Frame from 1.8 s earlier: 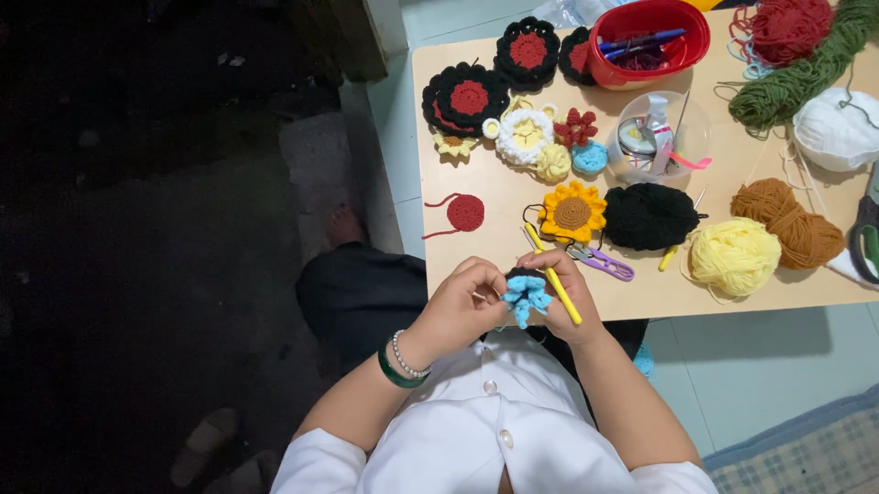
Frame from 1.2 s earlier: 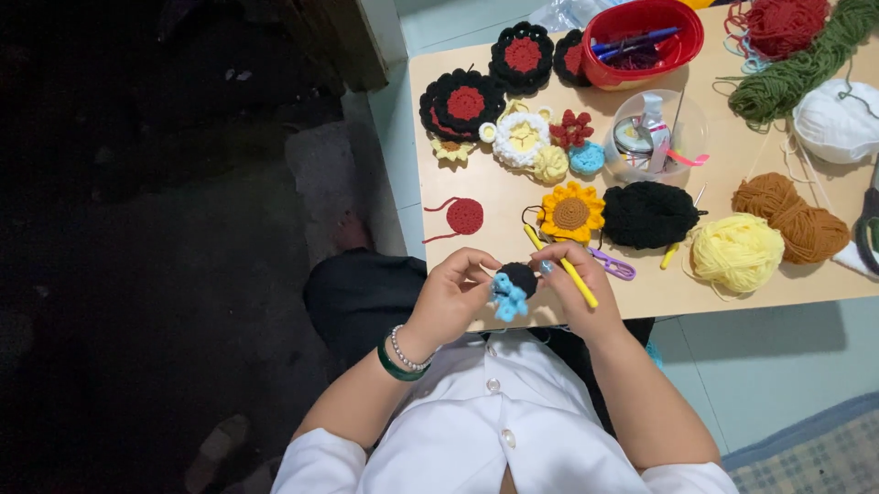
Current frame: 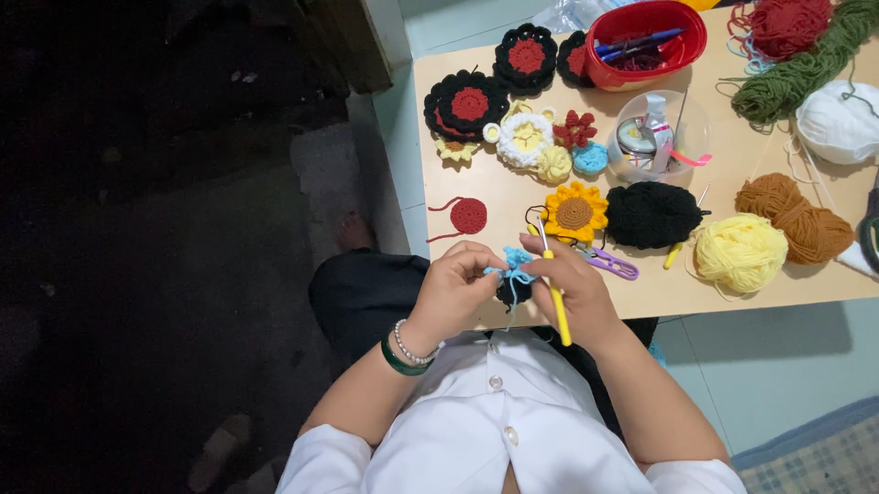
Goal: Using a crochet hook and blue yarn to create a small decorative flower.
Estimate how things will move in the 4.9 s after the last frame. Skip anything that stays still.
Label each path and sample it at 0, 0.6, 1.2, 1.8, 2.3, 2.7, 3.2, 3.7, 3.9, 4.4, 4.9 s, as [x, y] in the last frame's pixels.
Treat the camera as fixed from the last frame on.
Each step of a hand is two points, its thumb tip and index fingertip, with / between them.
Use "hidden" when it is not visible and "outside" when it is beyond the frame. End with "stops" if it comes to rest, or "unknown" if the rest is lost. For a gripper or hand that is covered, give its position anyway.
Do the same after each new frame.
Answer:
blue and black crocheted flower: [514, 277] [522, 274] [517, 276] [519, 269] [540, 254] [543, 262] [555, 258] [553, 256] [544, 256] [548, 270] [547, 277]
yellow crochet hook: [556, 295] [572, 290] [576, 301] [563, 287] [582, 281] [588, 282] [594, 280] [600, 283] [596, 286] [646, 319] [642, 323]
left hand: [496, 275]/[503, 263] [519, 289]/[522, 247] [514, 296]/[514, 261] [514, 280]/[509, 248] [527, 312]/[515, 281] [488, 290]/[516, 290] [503, 259]/[519, 249] [547, 278]/[538, 227] [545, 275]/[533, 226] [546, 288]/[529, 222] [546, 295]/[529, 226]
right hand: [533, 277]/[522, 267] [548, 268]/[543, 262] [543, 277]/[539, 269] [532, 280]/[542, 257] [544, 273]/[563, 245] [546, 279]/[562, 250] [559, 277]/[573, 250] [557, 275]/[576, 248] [564, 272]/[562, 244] [623, 299]/[616, 291] [614, 301]/[611, 301]

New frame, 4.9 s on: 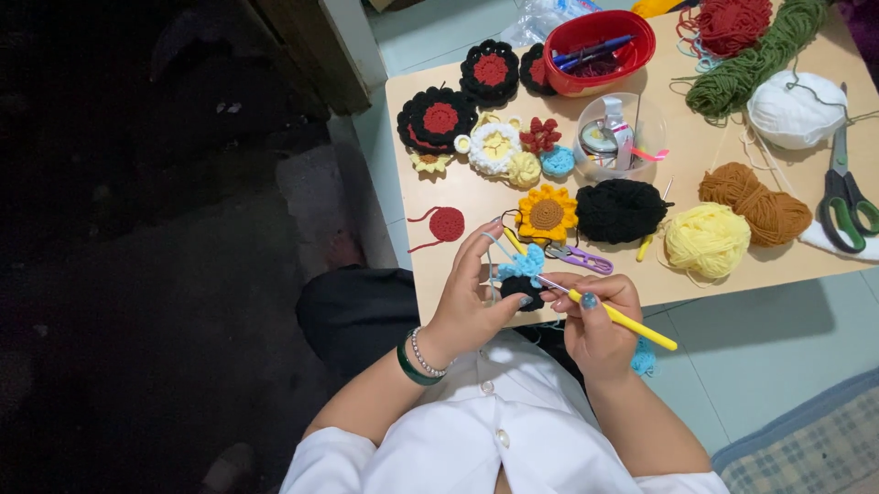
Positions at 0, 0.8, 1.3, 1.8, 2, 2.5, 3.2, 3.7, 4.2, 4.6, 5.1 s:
blue and black crocheted flower: [521, 277] [520, 285] [524, 285] [523, 291] [523, 292] [525, 281] [521, 289] [522, 320] [516, 335] [539, 317] [522, 286]
yellow crochet hook: [613, 314] [580, 303] [580, 304] [575, 296] [576, 296] [572, 296] [569, 313] [602, 341] [617, 345] [603, 325] [582, 304]
left hand: [521, 295]/[499, 230] [529, 304]/[513, 231] [513, 291]/[500, 218] [514, 286]/[494, 213] [514, 285]/[491, 208] [517, 282]/[480, 224] [517, 286]/[483, 214] [515, 312]/[509, 225] [510, 322]/[523, 236] [527, 312]/[532, 238] [517, 289]/[485, 249]
right hand: [585, 296]/[583, 296] [563, 286]/[555, 283] [568, 291]/[555, 286] [572, 286]/[556, 273] [573, 286]/[557, 276] [570, 288]/[557, 278] [567, 313]/[554, 298] [585, 346]/[569, 334] [601, 351]/[582, 344] [593, 321]/[572, 320] [583, 300]/[567, 285]

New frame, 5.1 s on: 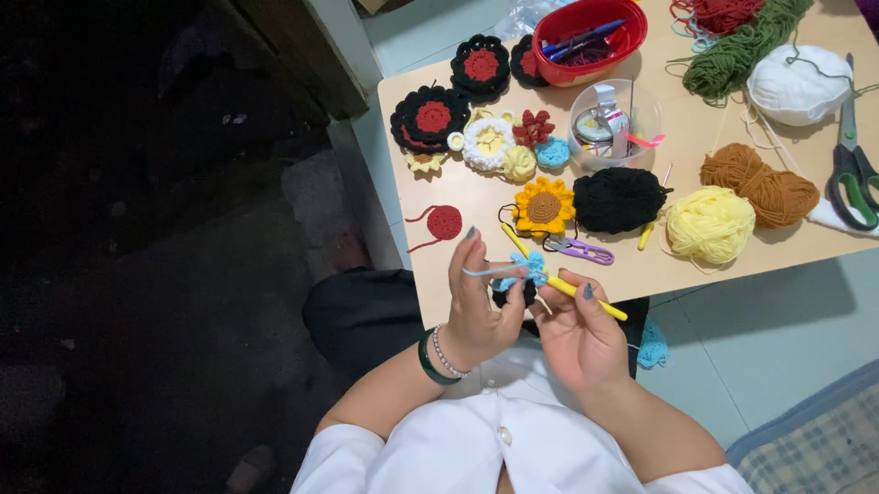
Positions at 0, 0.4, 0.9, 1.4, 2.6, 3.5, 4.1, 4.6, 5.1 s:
blue and black crocheted flower: [518, 280] [524, 307] [523, 324] [537, 306] [540, 274] [589, 252] [597, 250] [545, 279] [527, 271]
yellow crochet hook: [581, 295] [602, 312] [626, 323] [601, 308] [596, 284] [622, 281] [645, 296] [607, 291] [595, 284]
left hand: [512, 283]/[476, 245] [514, 299]/[494, 217] [515, 315]/[512, 224] [524, 300]/[511, 222] [508, 271]/[500, 256] [593, 263]/[574, 266] [568, 253]/[568, 269] [529, 250]/[537, 272] [510, 251]/[520, 272]
right hand: [582, 291]/[565, 277] [591, 311]/[576, 302] [611, 327]/[594, 318] [592, 305]/[572, 300] [597, 278]/[585, 272] [622, 273]/[614, 263] [646, 284]/[633, 275] [597, 280]/[588, 269] [590, 277]/[585, 267]

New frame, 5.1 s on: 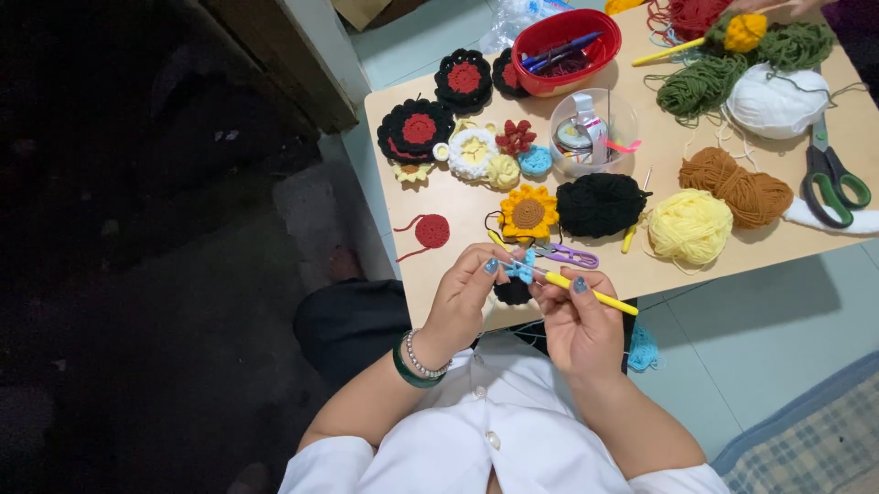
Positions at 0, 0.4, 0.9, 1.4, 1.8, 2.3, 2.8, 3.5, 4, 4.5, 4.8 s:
blue and black crocheted flower: [515, 279] [518, 279] [530, 282] [526, 292] [519, 313] [517, 324] [514, 331] [527, 309] [528, 292] [539, 272] [548, 276]
yellow crochet hook: [582, 290] [587, 299] [595, 297] [589, 304] [600, 318] [609, 337] [618, 344] [605, 306] [603, 306] [615, 302] [628, 306]
left hand: [496, 259]/[507, 280] [497, 263]/[504, 289] [515, 274]/[519, 297] [504, 261]/[502, 285] [509, 267]/[511, 294] [516, 280]/[513, 310] [521, 284]/[518, 314] [510, 270]/[520, 291] [510, 265]/[508, 289] [514, 269]/[518, 278] [498, 270]/[521, 266]
right hand: [576, 283]/[572, 274] [580, 287]/[575, 279] [589, 289]/[580, 287] [585, 304]/[579, 291] [589, 318]/[584, 312] [592, 337]/[584, 330] [598, 342]/[589, 337] [601, 298]/[590, 291] [595, 297]/[589, 295] [601, 289]/[594, 287] [614, 293]/[607, 293]

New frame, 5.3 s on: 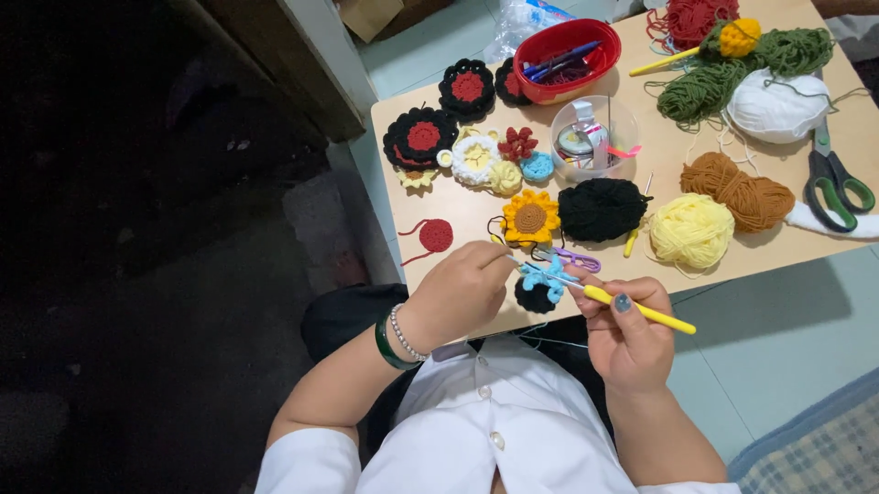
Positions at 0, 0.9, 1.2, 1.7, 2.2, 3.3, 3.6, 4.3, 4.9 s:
blue and black crocheted flower: [540, 285] [522, 279] [525, 277] [528, 274] [522, 289] [521, 294] [517, 319] [492, 346] [517, 307]
yellow crochet hook: [630, 307] [607, 294] [605, 297] [602, 304] [591, 292] [582, 298] [600, 318] [619, 341] [592, 317]
left hand: [501, 278]/[510, 270] [543, 286]/[536, 246] [539, 281]/[539, 230] [539, 285]/[524, 226] [524, 274]/[527, 244] [523, 275]/[516, 239] [527, 299]/[523, 250] [508, 324]/[524, 282] [524, 299]/[525, 256]
right hand: [617, 295]/[609, 290] [604, 288]/[592, 280] [598, 286]/[588, 280] [593, 289]/[582, 285] [585, 280]/[574, 272] [582, 296]/[575, 285] [588, 316]/[578, 311] [599, 343]/[589, 339] [585, 310]/[574, 308]

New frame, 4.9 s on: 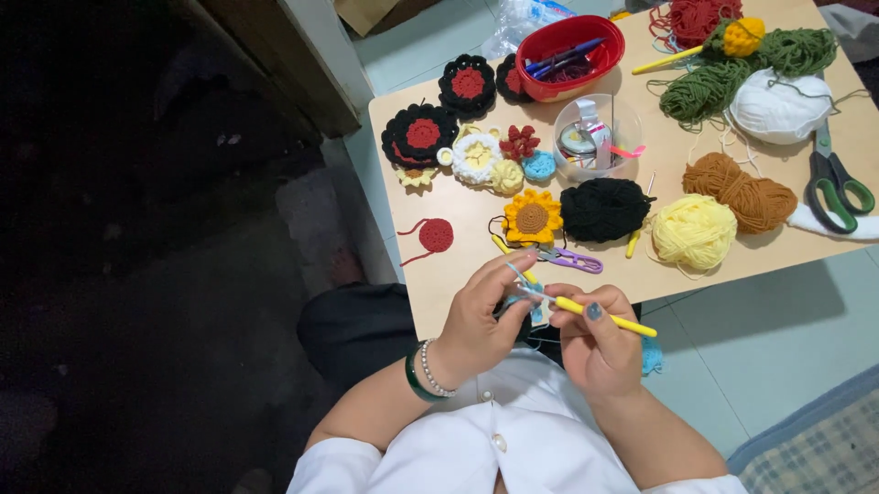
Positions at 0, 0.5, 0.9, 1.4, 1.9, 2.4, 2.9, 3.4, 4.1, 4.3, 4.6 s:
blue and black crocheted flower: [522, 305] [524, 301] [525, 321] [513, 346] [509, 349] [531, 332] [537, 312] [532, 325] [525, 342] [514, 350] [510, 351]
yellow crochet hook: [597, 314] [591, 306] [596, 311] [625, 326] [640, 329] [598, 318] [595, 300] [610, 318] [609, 312] [618, 317] [629, 318]
left hand: [530, 297]/[532, 253] [533, 290]/[511, 244] [527, 297]/[509, 234] [525, 322]/[527, 250] [525, 325]/[541, 261] [537, 307]/[544, 247] [538, 291]/[519, 235] [534, 300]/[522, 232] [533, 310]/[530, 236] [528, 319]/[538, 246] [527, 322]/[540, 252]
right hand: [590, 308]/[579, 306] [587, 296]/[579, 289] [588, 308]/[580, 299] [609, 327]/[603, 321] [622, 333]/[609, 327] [592, 314]/[580, 311] [594, 297]/[587, 288] [599, 308]/[585, 306] [599, 307]/[592, 299] [602, 317]/[600, 311] [610, 319]/[604, 314]

